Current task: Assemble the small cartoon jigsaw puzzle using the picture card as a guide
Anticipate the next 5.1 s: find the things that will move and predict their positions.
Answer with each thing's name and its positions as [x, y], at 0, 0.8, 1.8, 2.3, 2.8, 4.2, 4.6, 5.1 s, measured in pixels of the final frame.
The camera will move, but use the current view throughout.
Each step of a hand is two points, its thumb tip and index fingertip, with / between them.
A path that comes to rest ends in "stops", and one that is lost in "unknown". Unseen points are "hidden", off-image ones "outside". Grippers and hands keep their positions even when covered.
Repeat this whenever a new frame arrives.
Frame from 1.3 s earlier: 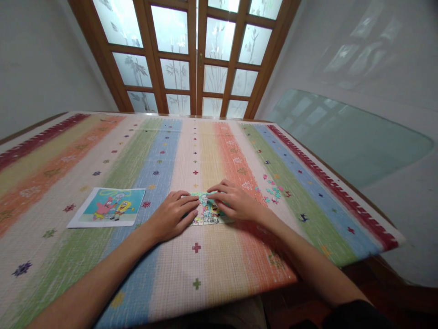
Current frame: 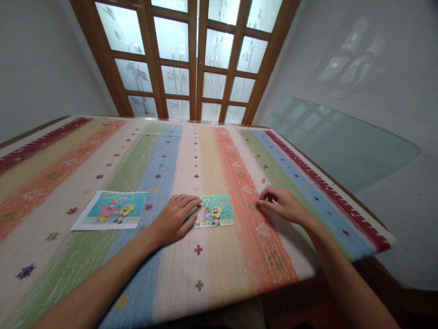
pink patterned puzzle piece: [258, 201] [200, 206] [202, 209] stops
left hand: [196, 214]/[203, 205] [196, 212]/[202, 210] stops
right hand: [259, 202]/[260, 204] [200, 209]/[202, 210] [207, 216]/[202, 213] [206, 218]/[202, 214] [213, 209]/[209, 203] [270, 193]/[268, 193] [276, 202]/[275, 199] [275, 200]/[278, 201]

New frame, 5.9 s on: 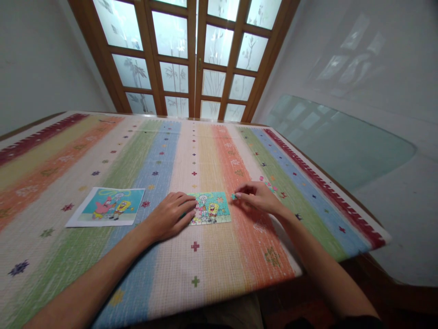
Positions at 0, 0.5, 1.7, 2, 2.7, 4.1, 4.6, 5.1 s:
turquoise puzzle piece: [233, 197] [219, 198] [219, 198] [219, 198] [221, 199] [224, 201] [220, 200] [217, 201]
right hand: [235, 196]/[235, 196] [221, 198]/[222, 201] [221, 198]/[222, 200] [221, 199]/[221, 202] [222, 201]/[222, 200] [229, 202]/[225, 204] [222, 203]/[223, 204] [219, 200]/[224, 203]

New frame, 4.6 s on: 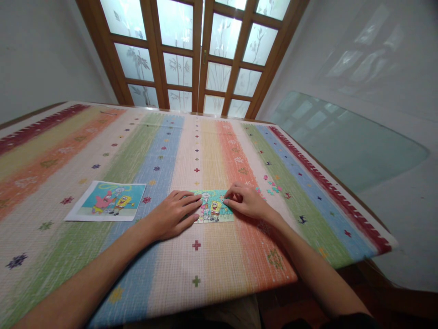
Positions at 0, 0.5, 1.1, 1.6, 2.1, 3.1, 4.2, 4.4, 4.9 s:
left hand: [198, 216]/[206, 207] [197, 216]/[205, 206] [197, 215]/[204, 206] [197, 216]/[205, 206] [197, 216]/[205, 206] [196, 214]/[204, 198] [195, 219]/[198, 194] stops
right hand: [225, 201]/[226, 202] [222, 199]/[227, 201] [222, 198]/[224, 199] [224, 197]/[224, 200] [224, 197]/[225, 200] [224, 204]/[223, 201] [270, 185]/[265, 185] [278, 183]/[274, 182] [280, 183]/[273, 182]

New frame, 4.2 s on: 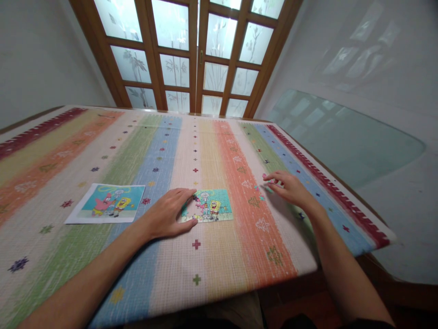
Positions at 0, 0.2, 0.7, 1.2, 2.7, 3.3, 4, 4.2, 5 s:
pink puzzle piece: [264, 175] [264, 175] [264, 175] [266, 175] [202, 209] stops
pink and teal puzzle piece: hidden [271, 181] [271, 181] [271, 181] [271, 181] [271, 181] [271, 181] [262, 184] [217, 199]
left hand: [194, 219]/[197, 194] [194, 219]/[198, 194] [194, 218]/[199, 193] [195, 219]/[198, 195] [195, 218]/[200, 199] [195, 218]/[200, 200] [194, 217]/[199, 199] [194, 217]/[199, 199] [181, 208]/[195, 195]
right hand: [268, 183]/[263, 183] [276, 181]/[272, 180] [278, 181]/[272, 180] [263, 176]/[264, 177] [204, 212]/[203, 211] [201, 214]/[200, 213] [239, 187]/[236, 188] [266, 180]/[263, 178] [220, 200]/[217, 201]

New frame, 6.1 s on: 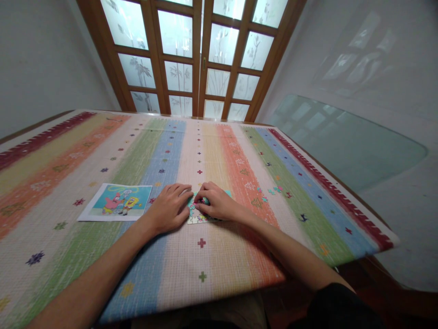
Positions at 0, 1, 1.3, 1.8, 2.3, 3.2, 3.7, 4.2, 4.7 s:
pink and teal puzzle piece: [196, 202] [204, 207] [205, 208] [200, 208] stops
right hand: [197, 205]/[195, 205] [207, 209]/[205, 212] [206, 210]/[204, 207] [201, 214]/[200, 213] [202, 211]/[200, 208] [201, 208]/[200, 205] [201, 208]/[200, 206] [202, 206]/[198, 198] [208, 206]/[201, 205]

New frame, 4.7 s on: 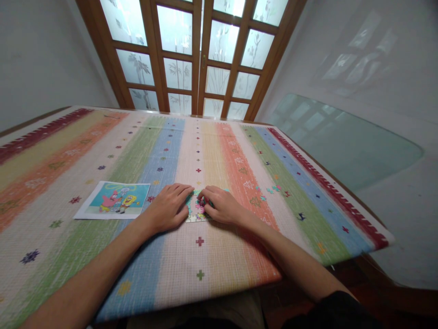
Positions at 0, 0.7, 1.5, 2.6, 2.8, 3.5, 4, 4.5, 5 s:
pink and green puzzle piece: [274, 188] [274, 188] [276, 188] [255, 197] [243, 199] [196, 208] stops
right hand: [206, 205]/[199, 204] [224, 203]/[214, 203] [276, 189]/[278, 190] [255, 196]/[250, 196] [244, 197]/[240, 198] [199, 209]/[197, 213] [199, 210]/[198, 212] [250, 189]/[250, 190] [259, 204]/[255, 202]

